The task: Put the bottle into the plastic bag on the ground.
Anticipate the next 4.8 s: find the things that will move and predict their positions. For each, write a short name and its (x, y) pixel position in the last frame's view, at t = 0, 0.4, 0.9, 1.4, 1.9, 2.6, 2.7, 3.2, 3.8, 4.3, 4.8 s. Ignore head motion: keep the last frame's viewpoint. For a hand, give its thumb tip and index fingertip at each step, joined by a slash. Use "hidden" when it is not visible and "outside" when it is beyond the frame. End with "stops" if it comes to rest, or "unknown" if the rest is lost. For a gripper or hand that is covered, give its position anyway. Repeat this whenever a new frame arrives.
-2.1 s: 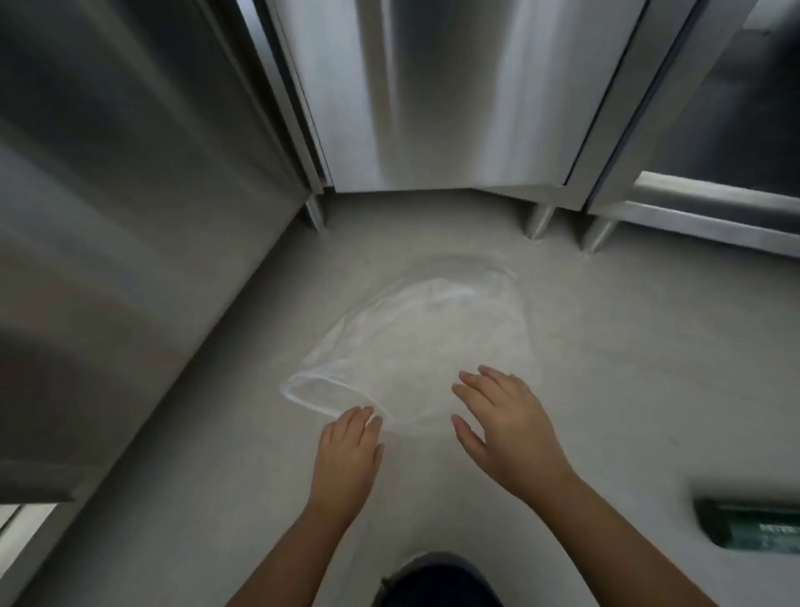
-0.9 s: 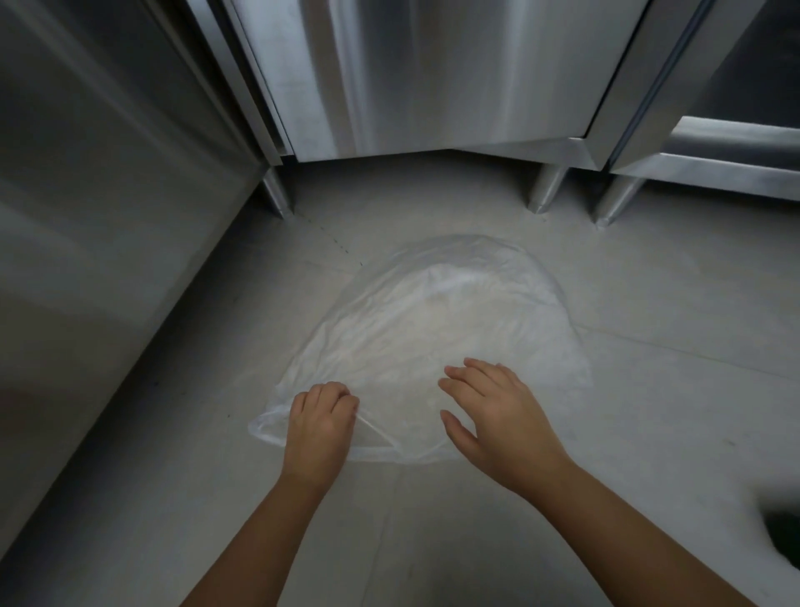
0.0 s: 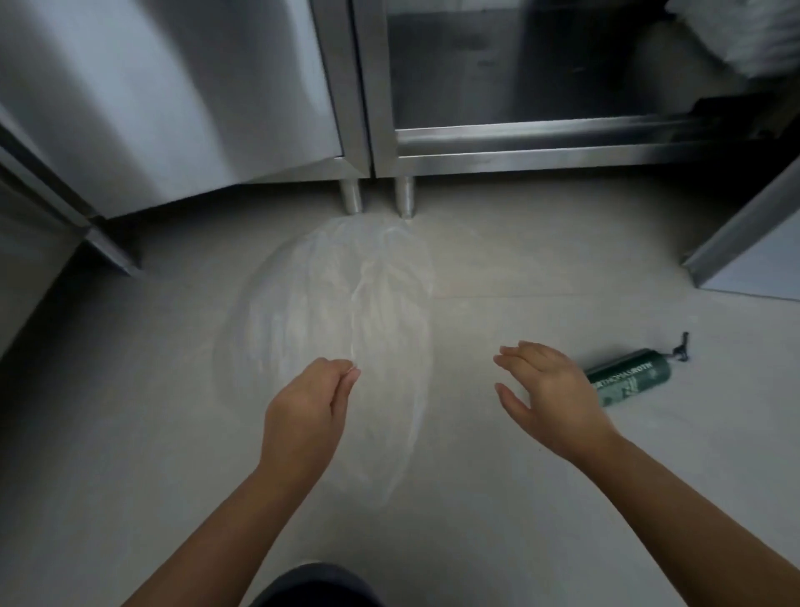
clear plastic bag: (331, 344) (371, 345) (376, 339) (360, 351) (357, 354) (349, 347) (343, 352) (306, 382) (246, 379) (260, 381) (226, 325)
green pump bottle: (615, 380) (602, 386) (601, 390) (541, 431) (536, 434) (478, 378) (445, 369) (344, 370) (311, 390) (311, 396) (291, 387)
left hand: (355, 366)/(347, 376) (414, 371)/(404, 374) (400, 375)/(396, 382) (374, 385)/(368, 400) (367, 381)/(365, 394) (334, 368)/(339, 372) (327, 361)/(332, 372) (272, 373)/(287, 371) (218, 373)/(236, 371) (238, 388)/(260, 388) (206, 357)/(229, 354)
right hand: (503, 394)/(502, 367) (573, 408)/(569, 373) (565, 417)/(560, 378) (477, 423)/(483, 388) (560, 461)/(566, 415) (509, 418)/(512, 364) (479, 407)/(480, 350) (366, 396)/(370, 353) (309, 403)/(311, 369) (340, 393)/(330, 373) (402, 365)/(409, 336)

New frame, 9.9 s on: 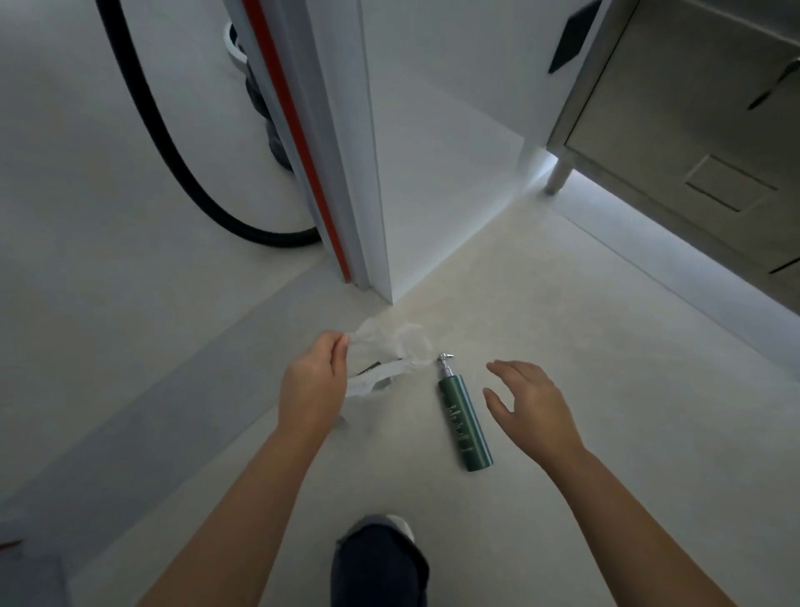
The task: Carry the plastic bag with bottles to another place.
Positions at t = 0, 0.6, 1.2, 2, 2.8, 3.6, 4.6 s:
clear plastic bag: (378, 370) (422, 444) (424, 458) (437, 452) (410, 466) (378, 469) (404, 478)
green pump bottle: (360, 382) hidden hidden hidden (410, 463) hidden (402, 460)
green pump bottle: (464, 421) (464, 421) (469, 425) (528, 439) (473, 466) (389, 428) (401, 471)
left hand: (340, 337)/(341, 345) (414, 433)/(410, 437) (418, 452)/(421, 459) (452, 461)/(435, 449) (370, 447)/(364, 457) (338, 447)/(326, 458) (382, 455)/(394, 478)
right hand: (489, 391)/(490, 367) (481, 453)/(485, 433) (470, 460)/(486, 438) (539, 471)/(559, 460) (508, 466)/(510, 458) (406, 427)/(413, 411) (463, 461)/(466, 442)

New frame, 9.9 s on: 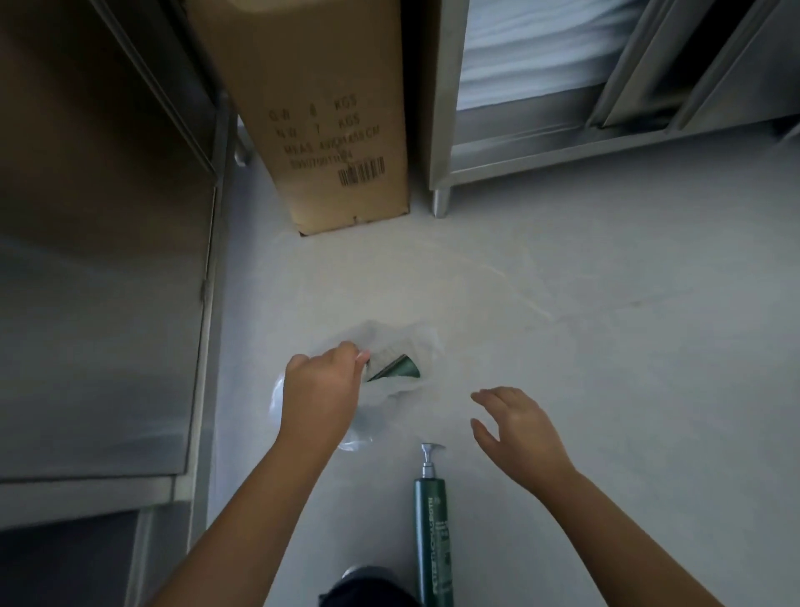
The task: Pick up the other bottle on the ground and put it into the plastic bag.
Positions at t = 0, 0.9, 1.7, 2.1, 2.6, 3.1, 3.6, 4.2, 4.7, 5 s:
clear plastic bag: (369, 382) (378, 442) (394, 449) (409, 460) (422, 462) (412, 459) (388, 455) (368, 444) (362, 448) (364, 451)
green pump bottle: hidden (359, 434) (373, 442) (391, 451) (403, 456) (391, 451) (364, 439) (344, 421) (341, 427) (344, 432)
green pump bottle: (388, 374) (398, 440) (414, 447) (432, 452) (442, 454) (431, 458) (407, 445) (388, 428) (381, 439) (384, 442)
green pump bottle: (432, 541) (432, 541) (497, 501) (506, 492) (518, 490) (527, 451) (447, 453) (393, 422) (379, 422) (388, 464)
left hand: (358, 358)/(342, 378) (374, 466)/(359, 483) (400, 475)/(384, 485) (421, 478)/(405, 499) (439, 477)/(421, 500) (419, 468)/(401, 482) (370, 458)/(356, 472) (339, 441)/(330, 454) (330, 451)/(324, 466) (331, 461)/(323, 479)
right hand: (477, 425)/(477, 400) (420, 514)/(439, 473) (486, 489)/(498, 458) (514, 534)/(530, 506) (528, 534)/(551, 513) (556, 469)/(576, 463) (475, 434)/(486, 409) (409, 398)/(418, 376) (413, 416)/(406, 401) (433, 416)/(434, 406)

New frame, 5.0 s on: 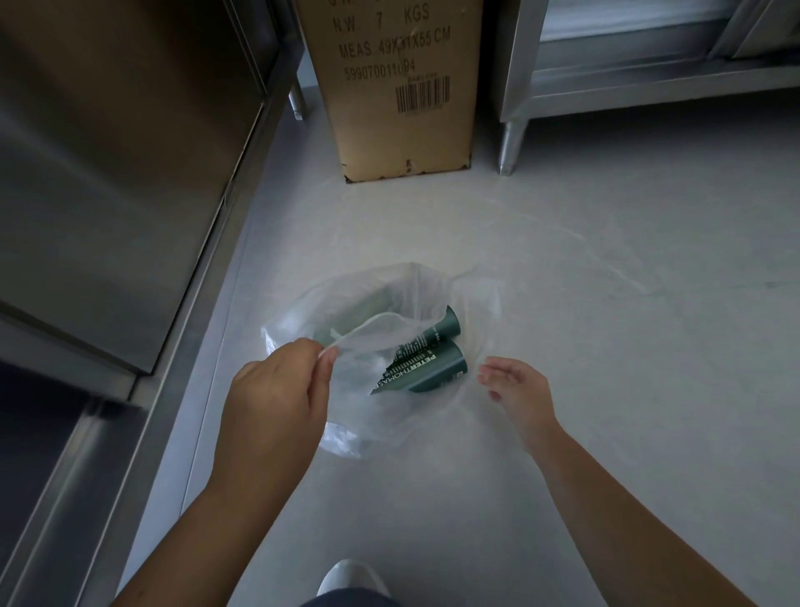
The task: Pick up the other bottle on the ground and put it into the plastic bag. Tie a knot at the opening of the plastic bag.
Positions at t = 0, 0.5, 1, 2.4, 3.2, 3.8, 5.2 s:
clear plastic bag: (381, 353) (383, 348) (374, 357) (460, 434) (461, 451) (424, 444) (423, 417)
green pump bottle: (355, 317) (353, 313) (341, 322) (430, 415) hidden hidden hidden
green pump bottle: (412, 344) (410, 341) (402, 344) (487, 451) hidden hidden hidden
green pump bottle: (415, 373) (410, 368) (399, 375) (480, 534) hidden hidden hidden
left hand: (330, 349)/(315, 384) (340, 347)/(327, 376) (316, 358)/(303, 395) (267, 321)/(294, 344) (429, 331)/(426, 371) (458, 415)/(474, 421) (491, 447)/(481, 451)
right hand: (480, 376)/(481, 363) (474, 369)/(483, 368) (483, 357)/(478, 365) (654, 381)/(659, 390) (548, 337)/(557, 363) (471, 400)/(473, 380) (487, 393)/(498, 399)

